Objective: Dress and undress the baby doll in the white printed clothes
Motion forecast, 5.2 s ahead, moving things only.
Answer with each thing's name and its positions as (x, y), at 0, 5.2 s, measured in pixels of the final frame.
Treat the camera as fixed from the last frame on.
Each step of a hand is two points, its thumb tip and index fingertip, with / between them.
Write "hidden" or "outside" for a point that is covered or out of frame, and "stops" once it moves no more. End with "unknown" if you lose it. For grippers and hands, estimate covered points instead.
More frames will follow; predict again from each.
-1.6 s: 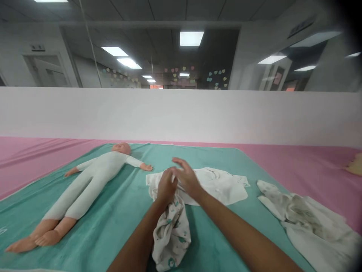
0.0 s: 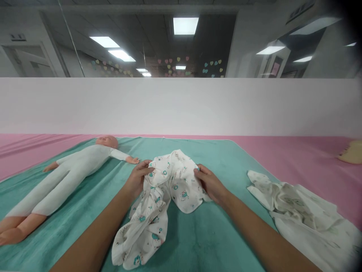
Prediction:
white printed baby pants: (161, 189) outside

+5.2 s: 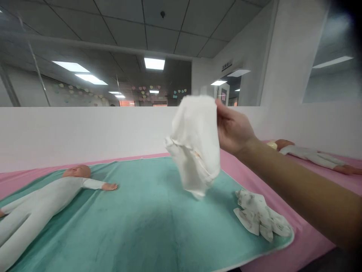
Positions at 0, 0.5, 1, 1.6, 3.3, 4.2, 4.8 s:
white printed baby shirt: (195, 144) (158, 225) (220, 213) (167, 229) (168, 243) (167, 200) (169, 200)
right hand: (216, 102)/(199, 108) (186, 154)/(187, 159) (261, 130)/(263, 141) (189, 236)/(180, 207) (209, 196)/(220, 193) (178, 174)/(183, 175) (152, 178)/(155, 179)

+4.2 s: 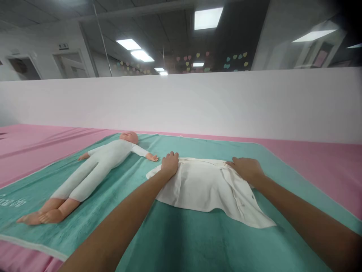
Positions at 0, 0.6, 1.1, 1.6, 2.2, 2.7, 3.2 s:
baby doll with white cloth body: (109, 156) (103, 158) (101, 154) (126, 149) (209, 182) (200, 185) (209, 184)
white printed baby shirt: (204, 187) (206, 188) (219, 186) (219, 186) (219, 186) (171, 191) (175, 184)
left hand: (177, 158)/(176, 158) (102, 148)/(100, 152) (96, 153)/(98, 158) (121, 153)/(130, 144) (197, 185)/(195, 176) (170, 167)/(165, 168) (161, 153)/(161, 157)
right hand: (227, 164)/(234, 167) (193, 160)/(196, 163) (116, 150)/(123, 149) unknown

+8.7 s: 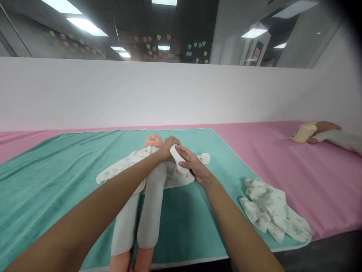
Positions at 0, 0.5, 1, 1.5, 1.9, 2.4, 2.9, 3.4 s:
white printed baby shirt: (173, 170) (143, 177) stops
white printed baby pants: (271, 210) (271, 210) (273, 219) hidden hidden hidden hidden hidden
right hand: (179, 164)/(176, 148) (145, 232)/(133, 214) (269, 196)/(271, 192) unknown

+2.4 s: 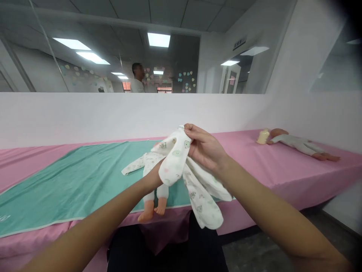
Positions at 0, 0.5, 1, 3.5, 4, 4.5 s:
white printed baby pants: (187, 170) (172, 192) (174, 198) (133, 220) (129, 223) (137, 223)
right hand: (188, 132)/(188, 131) (179, 183)/(170, 158) (185, 155)/(186, 162) (146, 232)/(142, 223) (137, 237)/(129, 232) unknown

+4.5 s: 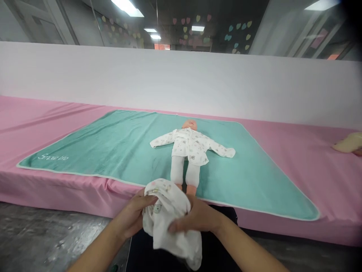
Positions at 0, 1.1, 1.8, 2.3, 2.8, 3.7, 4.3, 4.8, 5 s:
white printed baby pants: (170, 218) (179, 205) (188, 196) (196, 193) (192, 185) (194, 184) (192, 180) stops
left hand: (160, 196)/(168, 187) (172, 195)/(174, 179) (166, 178)/(170, 169) (172, 182)/(177, 165) (179, 162)/(178, 160) (196, 168)/(195, 169) (196, 159)/(197, 160) unknown

